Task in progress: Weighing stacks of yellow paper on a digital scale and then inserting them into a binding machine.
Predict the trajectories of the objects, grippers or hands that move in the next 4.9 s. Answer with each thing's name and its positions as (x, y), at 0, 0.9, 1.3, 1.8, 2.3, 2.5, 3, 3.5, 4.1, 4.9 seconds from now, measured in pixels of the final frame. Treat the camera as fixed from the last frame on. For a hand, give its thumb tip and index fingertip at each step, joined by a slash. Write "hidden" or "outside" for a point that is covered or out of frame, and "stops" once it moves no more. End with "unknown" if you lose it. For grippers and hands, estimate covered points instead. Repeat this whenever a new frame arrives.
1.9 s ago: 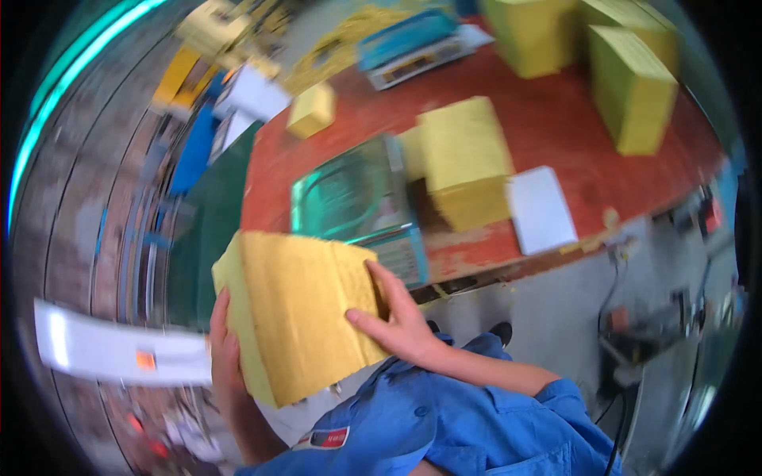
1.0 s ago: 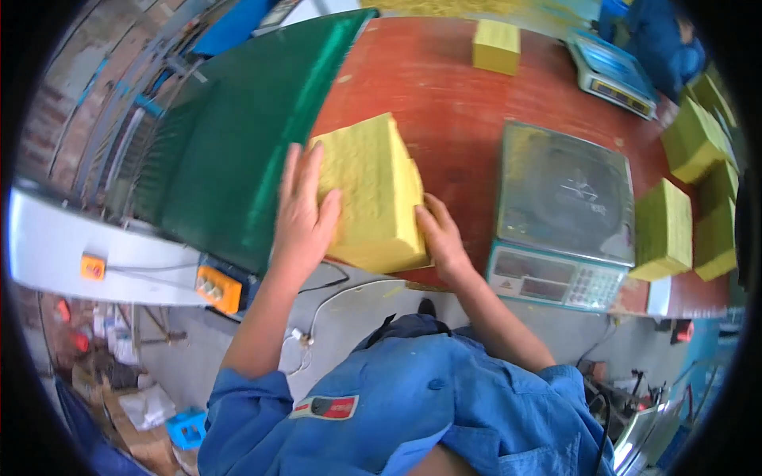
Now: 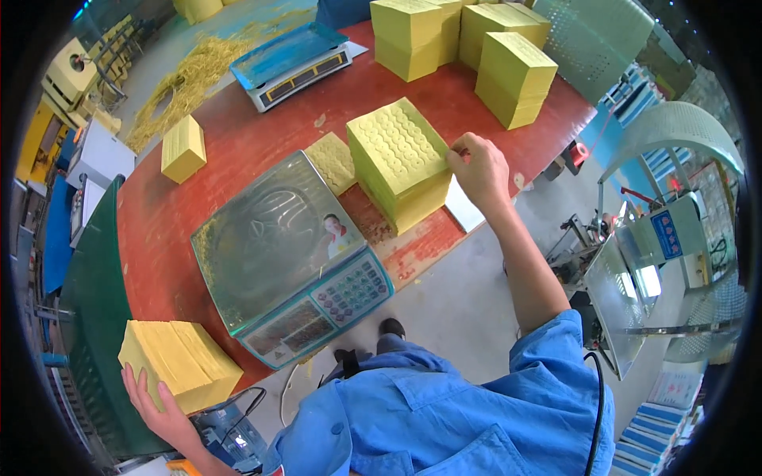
thin bundle of yellow paper: (399, 143) (478, 150) (484, 187) (443, 106) (415, 137) (404, 140) (397, 135) (414, 109) (423, 115) (433, 174)
left hand: (155, 388)/(141, 374) (395, 201)/(394, 176) (386, 205)/(386, 186) (375, 185)/(375, 175) (369, 174)/(350, 157) (361, 190)/(340, 171) (357, 195)/(344, 177) (364, 160)/(351, 137) (378, 152)/(361, 125) (369, 237)/(358, 218)
right hand: (449, 154)/(455, 148) (505, 178)/(497, 170) (499, 204)/(494, 201) (467, 139)/(461, 138) (439, 146)/(442, 137) (427, 155)/(430, 151) (425, 158)/(429, 137) (448, 143)/(449, 124) (433, 135)/(424, 99) (441, 202)/(426, 197)

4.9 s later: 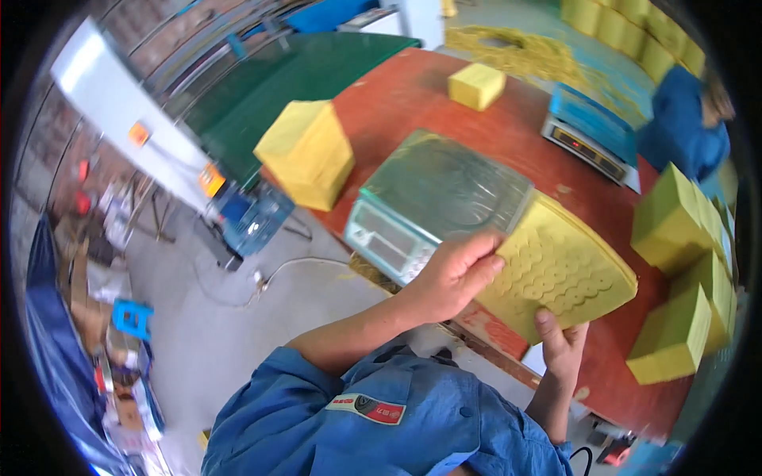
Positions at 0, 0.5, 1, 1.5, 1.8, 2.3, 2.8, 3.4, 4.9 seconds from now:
thick stack of yellow paper: (306, 152) (306, 152) (304, 147) (306, 156) (305, 153) (300, 154) (260, 155) (287, 145) (287, 148)
thin bundle of yellow paper: (557, 271) (364, 231) (354, 189) (364, 153) (362, 149) (345, 135) (292, 111) (330, 133) (321, 168)
left hand: (491, 258)/(501, 244) (225, 154)/(233, 148) (292, 118)/(306, 128) (282, 135)/(296, 143) (281, 138)/(297, 144) (279, 139)/(297, 145) (249, 143)/(267, 145) (268, 128)/(282, 133) (275, 132)/(288, 139)
right hand: (540, 308)/(539, 294) (361, 252)/(359, 245) (341, 199)/(336, 183) (357, 159)/(358, 152) (351, 154)/(358, 149) (331, 144)/(346, 140) (287, 118)/(291, 119) (324, 142)/(331, 144) (319, 173)/(338, 165)

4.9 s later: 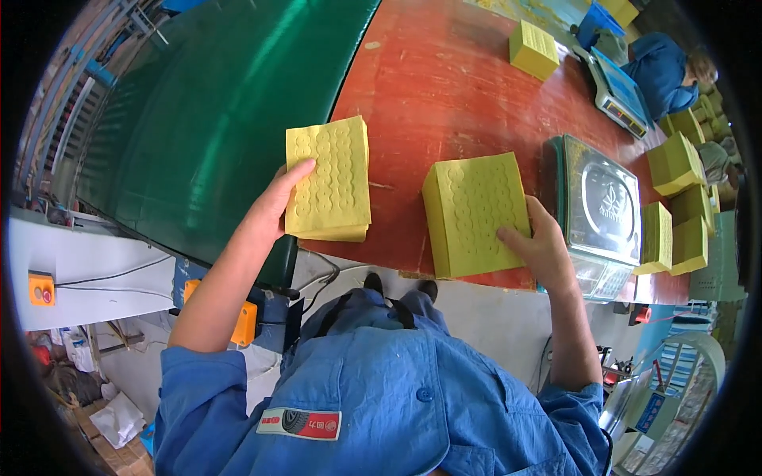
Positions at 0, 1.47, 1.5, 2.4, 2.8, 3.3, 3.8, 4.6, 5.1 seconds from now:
thick stack of yellow paper: (327, 178) (477, 189) (478, 190) (471, 194) (468, 193) (479, 253) (448, 256) (632, 160) (644, 170)
left hand: (311, 160)/(324, 162) (462, 162)/(458, 159) (464, 164)/(459, 160) (465, 168)/(456, 168) (433, 157)/(445, 163) (475, 247)/(469, 236) (438, 248)/(443, 239) (658, 148)/(645, 152) (647, 138)/(643, 139)
right hand: (503, 231)/(509, 206) (528, 195)/(509, 187) (527, 194)/(509, 185) (512, 195)/(498, 183) (510, 170)/(490, 153) (516, 268)/(522, 237) (485, 294)/(465, 285) (634, 210)/(619, 199) (643, 211)/(640, 200)

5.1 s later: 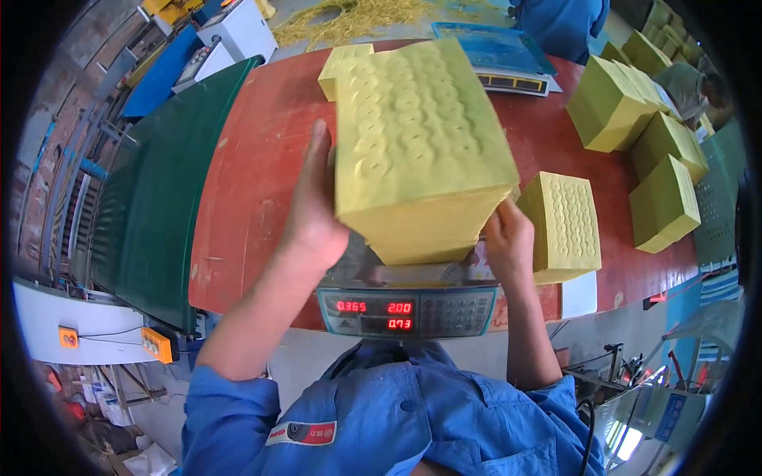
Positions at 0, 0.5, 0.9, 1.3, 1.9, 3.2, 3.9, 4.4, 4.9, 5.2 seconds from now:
thick stack of yellow paper: (419, 155) (434, 162) (428, 169) (437, 163) (429, 156) (431, 168) (428, 163) (420, 165) (410, 160) (399, 168)
left hand: (320, 131)/(369, 122) (354, 165)/(388, 152) (348, 190)/(370, 164) (350, 188)/(395, 174) (356, 212)/(369, 169) (396, 135)/(396, 123) (390, 132)/(391, 133) (384, 131)/(395, 142) (377, 145)/(394, 142) (350, 194)/(363, 169)
right hand: (486, 206)/(482, 190) (480, 185)/(461, 179) (492, 193)/(481, 172) (501, 190)/(480, 181) (496, 181)/(480, 167) (534, 168)/(524, 126) (537, 177)/(533, 128) (523, 169)/(511, 119) (503, 151)/(492, 109) (519, 153)/(518, 113)

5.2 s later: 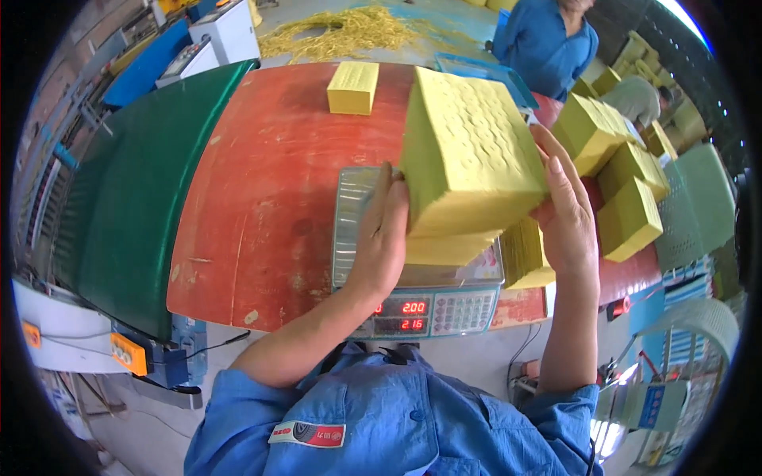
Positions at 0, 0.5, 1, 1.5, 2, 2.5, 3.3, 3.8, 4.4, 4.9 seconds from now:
thick stack of yellow paper: (464, 164) (460, 177) (444, 174) (447, 167) stops
embossed yellow paper sheet: hidden hidden hidden hidden hidden hidden (506, 135) (497, 136) (546, 201) (379, 241)
left hand: (405, 185)/(401, 169) (387, 195)/(404, 171) (417, 216)/(403, 200) (412, 244)/(391, 203) (343, 338)/(375, 324) (327, 333)/(357, 327) (463, 207)/(479, 163) (425, 198)/(437, 144) (387, 229)/(397, 206) (326, 273)/(337, 258)
right hand: (549, 162)/(538, 136) (562, 192)/(515, 165) (470, 235)/(477, 202) (498, 250)/(504, 223) (486, 356)/(484, 334) (486, 349)/(480, 332) (560, 246)/(561, 226) (536, 182)/(536, 169) (561, 258)/(566, 238) (521, 290)/(496, 276)

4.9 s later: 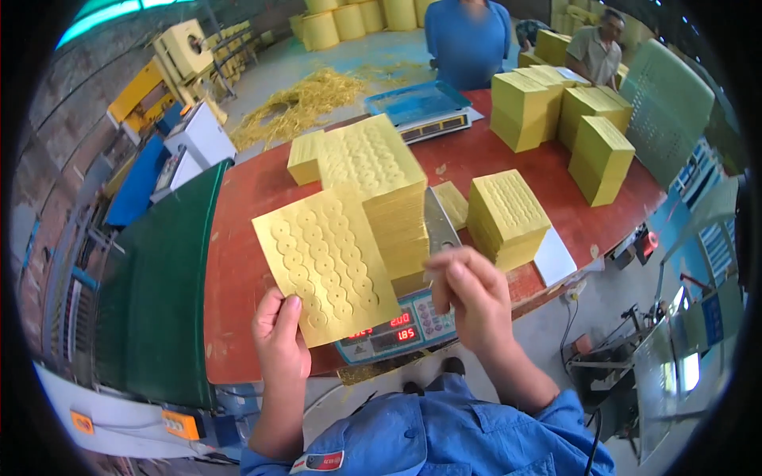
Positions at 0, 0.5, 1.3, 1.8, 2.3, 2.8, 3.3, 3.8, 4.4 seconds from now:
embossed yellow paper sheet: (325, 262) (336, 301) (499, 253) (512, 203) (514, 205) (525, 201) stops
embossed yellow paper sheet: (369, 157) (369, 157) (369, 157) (369, 157) (369, 157) (369, 157) (369, 159) (365, 154) (430, 231)
left hand: (296, 295)/(302, 283) (318, 321)/(320, 304) (468, 287)/(464, 296) (482, 218)/(480, 225) (500, 232)/(497, 226) (501, 263)/(503, 245) (341, 220)/(340, 202) (332, 195)/(334, 191) (385, 295)/(372, 269)
right hand: (451, 264)/(429, 260) (404, 323)/(405, 317) (539, 280)/(542, 259) (539, 216)/(536, 203) (545, 215)/(541, 203) (551, 218)/(550, 202) (437, 185)/(434, 170) (435, 162)/(429, 155) (481, 253)/(480, 214)

